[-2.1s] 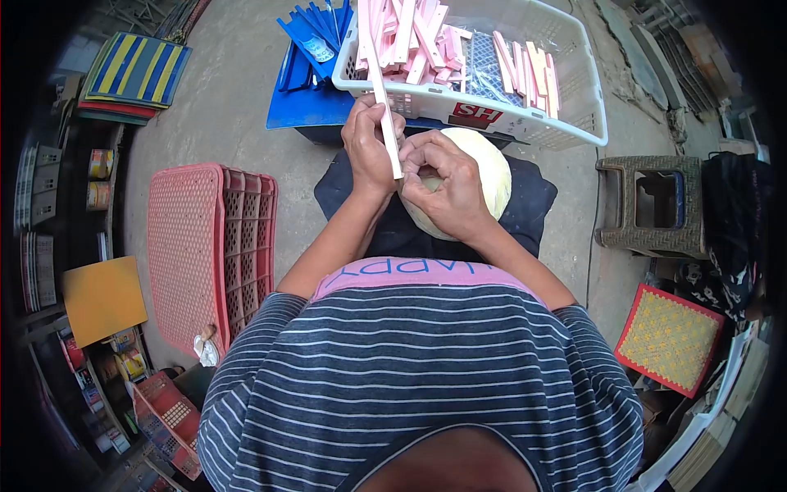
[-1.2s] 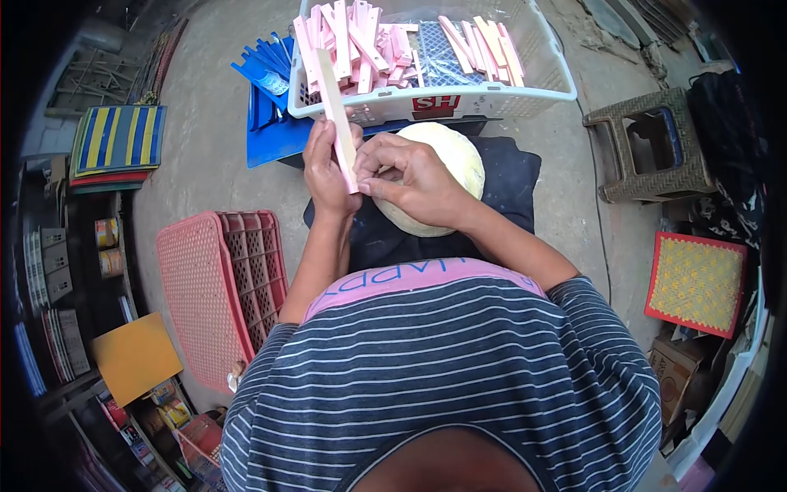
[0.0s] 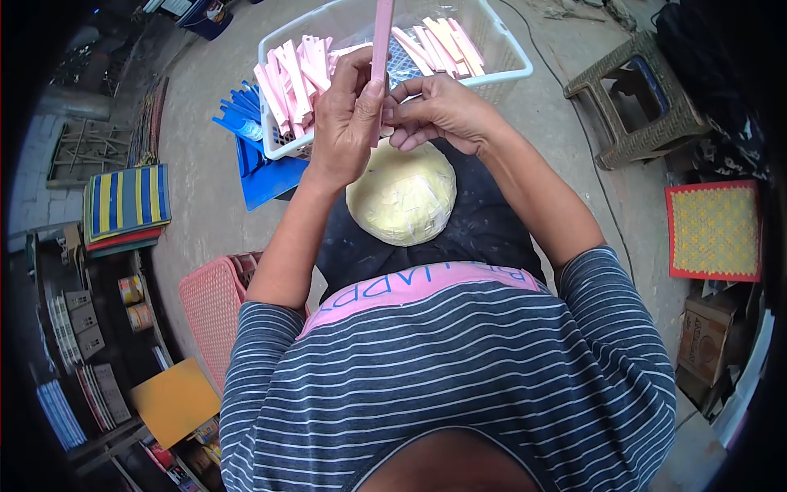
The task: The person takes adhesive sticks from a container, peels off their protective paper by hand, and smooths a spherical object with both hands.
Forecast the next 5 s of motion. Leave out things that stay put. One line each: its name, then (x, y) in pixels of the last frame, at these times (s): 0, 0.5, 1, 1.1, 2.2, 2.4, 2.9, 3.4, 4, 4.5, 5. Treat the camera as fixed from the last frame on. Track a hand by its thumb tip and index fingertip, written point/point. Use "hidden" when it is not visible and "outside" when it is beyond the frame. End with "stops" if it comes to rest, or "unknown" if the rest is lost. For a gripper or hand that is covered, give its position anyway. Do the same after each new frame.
pink plastic stick: (380, 64) (388, 55) (396, 60) (403, 68) (460, 116) (459, 115) (460, 120) (428, 127) (375, 161) (356, 176) (353, 186)
left hand: (376, 79)/(381, 53) (388, 76)/(394, 55) (398, 86)/(398, 64) (401, 92)/(401, 70) (436, 135)/(432, 116) (435, 135)/(432, 115) (431, 135)/(429, 117) (403, 151)/(399, 132) (355, 187)/(350, 172) (341, 206)/(337, 194) (339, 214)/(336, 200)
right hand: (385, 111)/(385, 113) (404, 112)/(399, 120) (406, 121)/(403, 116) (411, 123)/(407, 115) (439, 143)/(439, 137) (438, 143)/(438, 130) (426, 168)/(429, 145) (420, 187)/(427, 142) (419, 186)/(424, 140) (417, 187)/(415, 149) (417, 189)/(411, 148)

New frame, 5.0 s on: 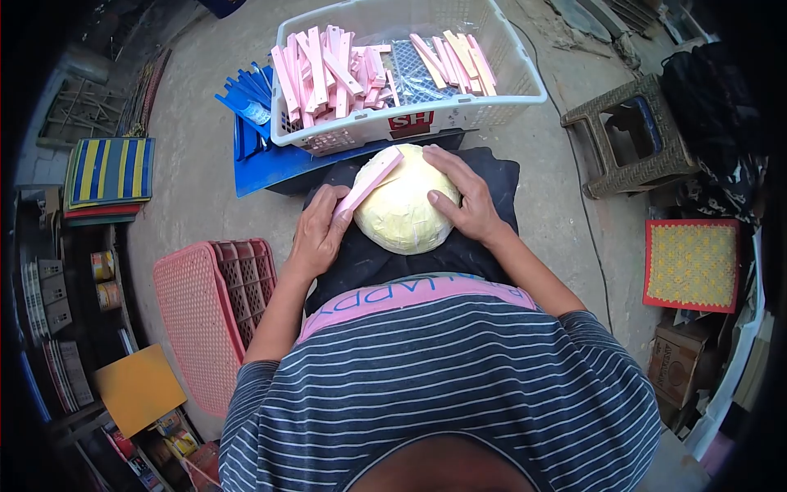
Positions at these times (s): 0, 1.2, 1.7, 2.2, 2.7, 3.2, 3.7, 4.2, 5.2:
pink plastic stick: (368, 183) (347, 208) (341, 211) (340, 214) (305, 220) (276, 212) (277, 148) (305, 60) (309, 73)
left hand: (350, 210)/(347, 195) (325, 227)/(321, 213) (318, 231)/(315, 218) (316, 235)/(313, 221) (292, 242)/(290, 230) (262, 222)/(278, 210) (264, 154)/(280, 146) (306, 66)/(295, 53) (316, 171)/(332, 150)
right hand: (431, 195)/(430, 155) (403, 201)/(387, 181) (383, 208)/(369, 190) (371, 219)/(355, 199) (368, 223)/(355, 204) (361, 226)/(346, 190) (379, 208)/(364, 177) (453, 160)/(447, 145) (463, 128)/(451, 119)

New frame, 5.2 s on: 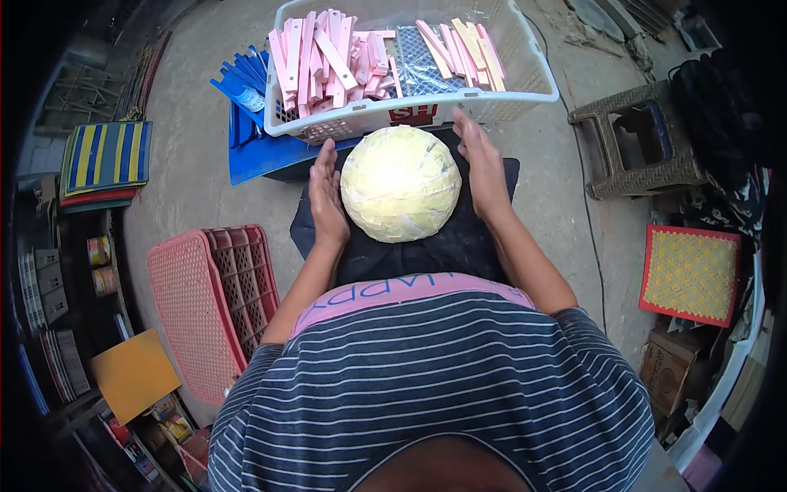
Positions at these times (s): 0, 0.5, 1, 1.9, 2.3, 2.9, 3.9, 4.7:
pale yellow tape ball: (401, 183) (395, 192) (394, 192) (398, 201) (399, 190) (398, 192) (394, 183) (394, 184)
pink plastic stick: hidden hidden hidden hidden hidden hidden (432, 41) (414, 45)
left hand: (310, 166)/(328, 142) (330, 159)/(367, 144) (331, 178)/(348, 140) (374, 215)/(374, 171) (364, 186)/(377, 152) (331, 172)/(365, 145) (318, 164)/(352, 142) (318, 163)/(348, 143)
right hand: (469, 127)/(455, 114) (417, 149)/(416, 136) (442, 158)/(427, 139) (423, 199)/(416, 166) (439, 165)/(434, 147) (466, 179)/(447, 157) (445, 76)/(436, 68) (445, 50)/(438, 49)

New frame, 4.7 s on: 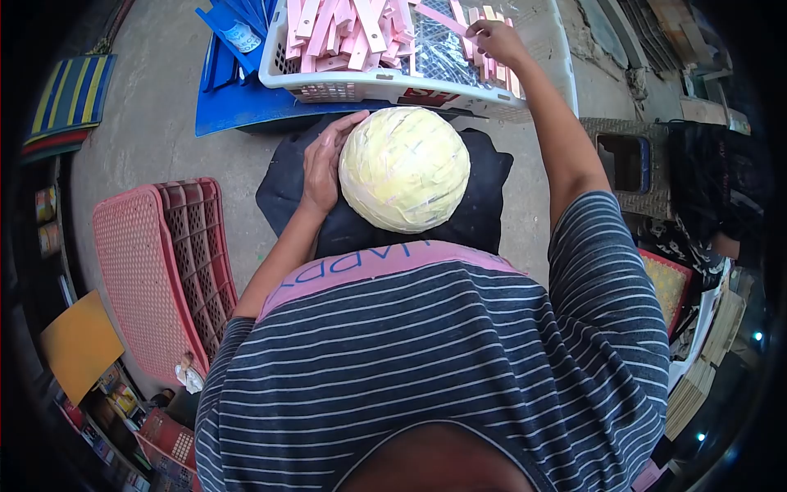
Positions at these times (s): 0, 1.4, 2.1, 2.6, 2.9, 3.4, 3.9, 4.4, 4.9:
pink plastic stick: (445, 21) (332, 88) (316, 86) (318, 86) (324, 87) (326, 88) (335, 90) (356, 89) (356, 75)
left hand: (326, 132)/(361, 114) (329, 83)/(356, 68) (314, 91)/(327, 74) (311, 91)/(323, 76) (323, 95)/(325, 77) (324, 94)/(329, 77) (338, 98)/(332, 80) (351, 101)/(371, 89) (349, 79)/(372, 68)
right hand: (476, 37)/(468, 32) (369, 163)/(374, 124) (373, 185)/(374, 172) (376, 187)/(379, 177) (378, 187)/(381, 178) (369, 189)/(367, 176) (377, 192)/(377, 182) (371, 190)/(370, 183) (371, 177)/(373, 165)

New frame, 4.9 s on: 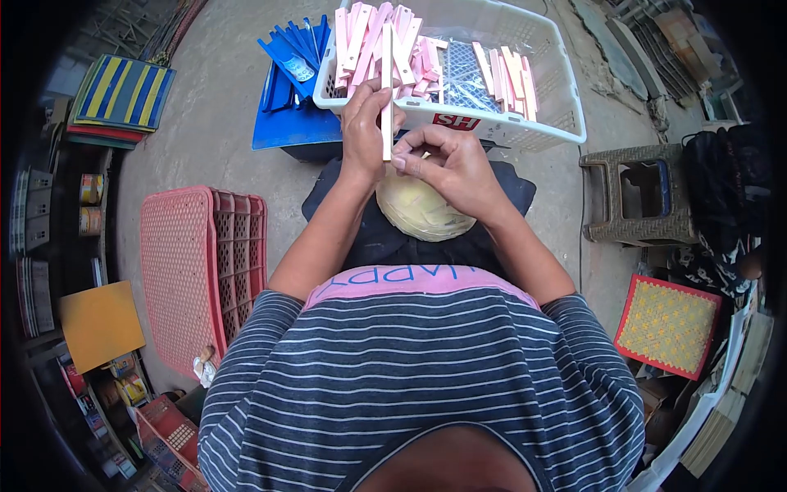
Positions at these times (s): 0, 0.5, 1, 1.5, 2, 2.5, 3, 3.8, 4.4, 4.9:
pink plastic stick: (387, 92) (403, 94) (405, 52) (440, 60) (330, 114) (414, 61) (473, 56) (342, 114) (356, 80) (491, 66)
left hand: (382, 94)/(399, 88) (389, 92)/(419, 84) (399, 48)/(418, 43) (443, 55)/(442, 34) (335, 121)/(337, 98) (426, 91)/(413, 45) (476, 72)/(468, 24) (346, 120)/(345, 100) (365, 94)/(357, 65) (492, 106)/(489, 59)
right hand: (396, 164)/(399, 157) (405, 158)/(405, 156) (437, 108)/(423, 108) (478, 110)/(456, 105) (489, 166)/(479, 159) (449, 121)/(438, 123) (486, 101)/(475, 103) (450, 195)/(488, 160) (509, 158)/(498, 149) (478, 127)/(472, 149)

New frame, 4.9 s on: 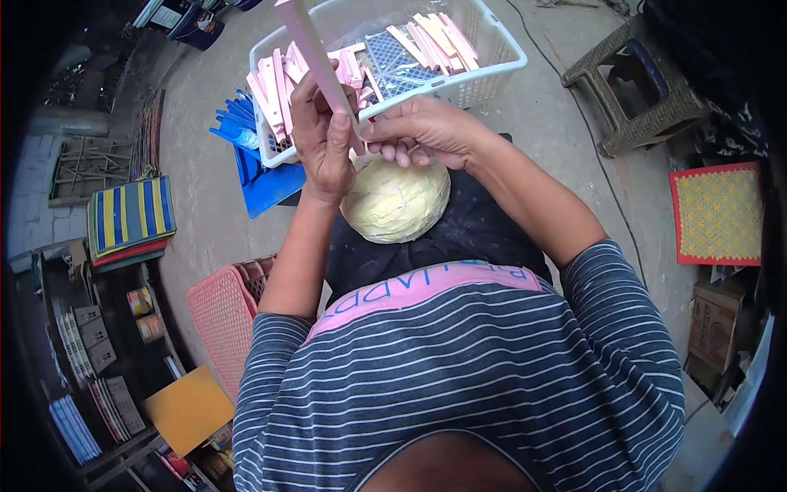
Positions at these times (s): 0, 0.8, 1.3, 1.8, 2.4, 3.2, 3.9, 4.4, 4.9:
pale yellow tape ball: (395, 191) (395, 191) (395, 191) (395, 191) (395, 186) (383, 186) (378, 189) (371, 193) (361, 198)
pink plastic stick: (323, 74) (446, 105) (455, 119) (432, 122) (389, 150) (358, 178) (339, 214) (331, 226) (283, 242)
left hand: (343, 109)/(324, 67) (423, 135)/(420, 105) (427, 145)/(425, 120) (407, 152)/(403, 135) (359, 184)/(353, 167) (337, 208)/(332, 194) (324, 238)/(318, 228) (317, 249)/(312, 238) (282, 255)/(293, 243)
right hand: (364, 127)/(376, 148) (423, 136)/(428, 141) (428, 146)/(430, 130) (420, 149)/(435, 147) (421, 146)/(434, 145) (392, 211)/(396, 146) (389, 212)/(394, 146) (386, 208)/(384, 141) (352, 218)/(333, 191)

